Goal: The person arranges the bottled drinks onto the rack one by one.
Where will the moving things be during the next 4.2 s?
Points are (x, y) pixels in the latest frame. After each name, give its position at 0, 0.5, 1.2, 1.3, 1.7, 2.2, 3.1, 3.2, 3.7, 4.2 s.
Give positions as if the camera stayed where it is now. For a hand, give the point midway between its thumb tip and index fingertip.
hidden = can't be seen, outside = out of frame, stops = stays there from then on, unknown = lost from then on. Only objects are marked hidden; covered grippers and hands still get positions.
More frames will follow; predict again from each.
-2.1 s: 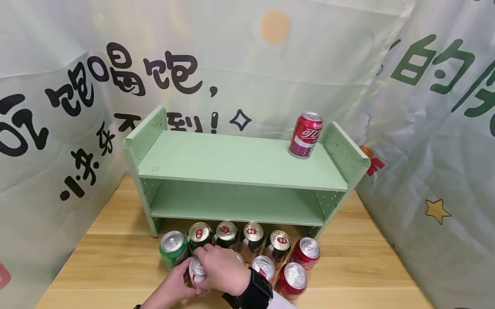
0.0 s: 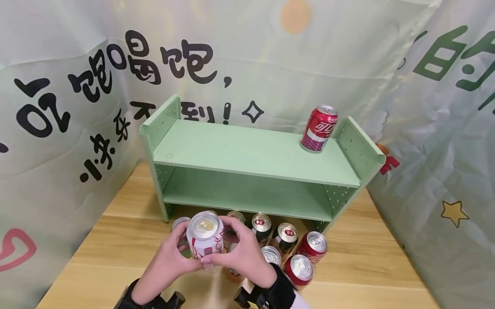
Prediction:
white Coca-Cola can: (206, 237) (209, 219) (220, 178) (219, 174) (219, 157) (245, 149) (301, 153) (306, 153) (328, 156) (329, 155)
left hand: (208, 246) (212, 226) (222, 188) (223, 183) (222, 165) (249, 155) (303, 156) (307, 154) (325, 153) (326, 151)
right hand: (212, 240) (216, 220) (226, 178) (226, 172) (225, 155) (254, 145) (307, 151) (312, 151) (336, 153) (337, 152)

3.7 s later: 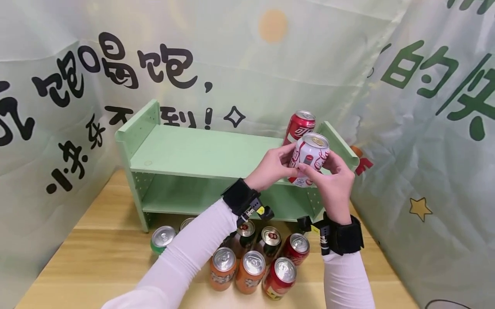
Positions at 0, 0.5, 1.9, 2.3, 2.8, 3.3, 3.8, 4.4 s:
left hand: (305, 156) (305, 154) (302, 153) (289, 160) (263, 177) (244, 211) (225, 243) (225, 266)
right hand: (315, 156) (315, 154) (317, 150) (324, 167) (295, 183) (256, 211) (229, 242) (215, 262)

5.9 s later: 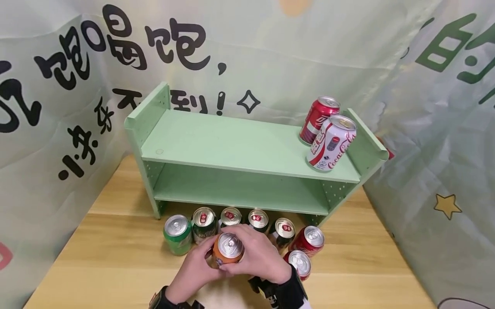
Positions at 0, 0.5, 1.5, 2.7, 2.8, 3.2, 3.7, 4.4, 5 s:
orange Fanta can: (227, 251) (223, 236) (233, 202) (268, 143) (270, 141) (271, 141) (269, 142) (270, 126) (271, 120)
left hand: (232, 254) (226, 243) (235, 208) (272, 148) (274, 146) (278, 145) (277, 144) (275, 131) (275, 124)
right hand: (225, 250) (232, 237) (240, 200) (276, 137) (278, 135) (280, 133) (276, 131) (278, 121) (279, 115)

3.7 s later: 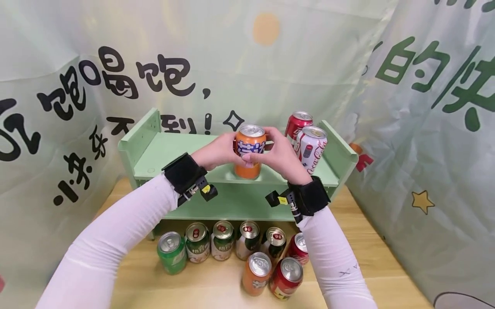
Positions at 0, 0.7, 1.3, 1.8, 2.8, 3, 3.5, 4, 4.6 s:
orange Fanta can: (249, 152) (250, 139) (252, 133) stops
left hand: (257, 154) (256, 143) (256, 137) (254, 137) (250, 187) (251, 197) (251, 218) (253, 242) (263, 265)
right hand: (254, 142) (257, 134) (259, 129) (261, 127) (265, 168) (262, 183) (259, 213) (254, 234) (251, 255)

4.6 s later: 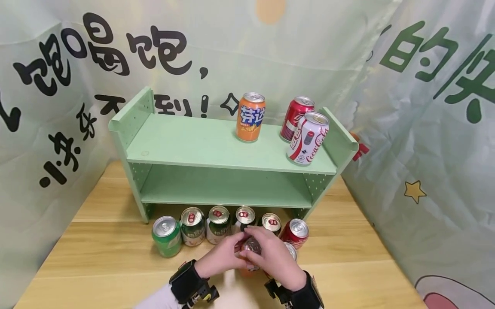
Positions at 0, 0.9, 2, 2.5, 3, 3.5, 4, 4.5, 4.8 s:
orange Fanta can: (251, 254) (248, 255) (241, 234) (236, 224) (240, 205) (244, 178) (251, 165) (254, 150) (255, 148)
left hand: (259, 251) (259, 258) (246, 236) (239, 226) (243, 205) (250, 179) (257, 165) (256, 148) (258, 145)
right hand: (248, 242) (250, 257) (249, 236) (245, 230) (252, 210) (255, 183) (262, 169) (264, 154) (264, 149)

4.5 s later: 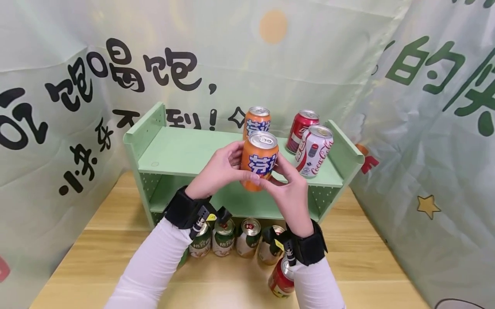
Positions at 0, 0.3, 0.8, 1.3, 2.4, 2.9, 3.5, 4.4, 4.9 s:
orange Fanta can: (258, 160) (259, 158) (259, 154) (259, 149) stops
red and yellow soda can: (282, 279) (282, 279) (282, 279) (282, 279) (282, 279) (282, 279) (282, 279) (288, 270) (289, 272)
left hand: (260, 158) (262, 156) (262, 152) (262, 147) (237, 147) (238, 180) (263, 229) (289, 269) (289, 274)
right hand: (267, 164) (268, 159) (268, 154) (267, 150) (279, 160) (285, 185) (288, 230) (293, 269) (292, 277)

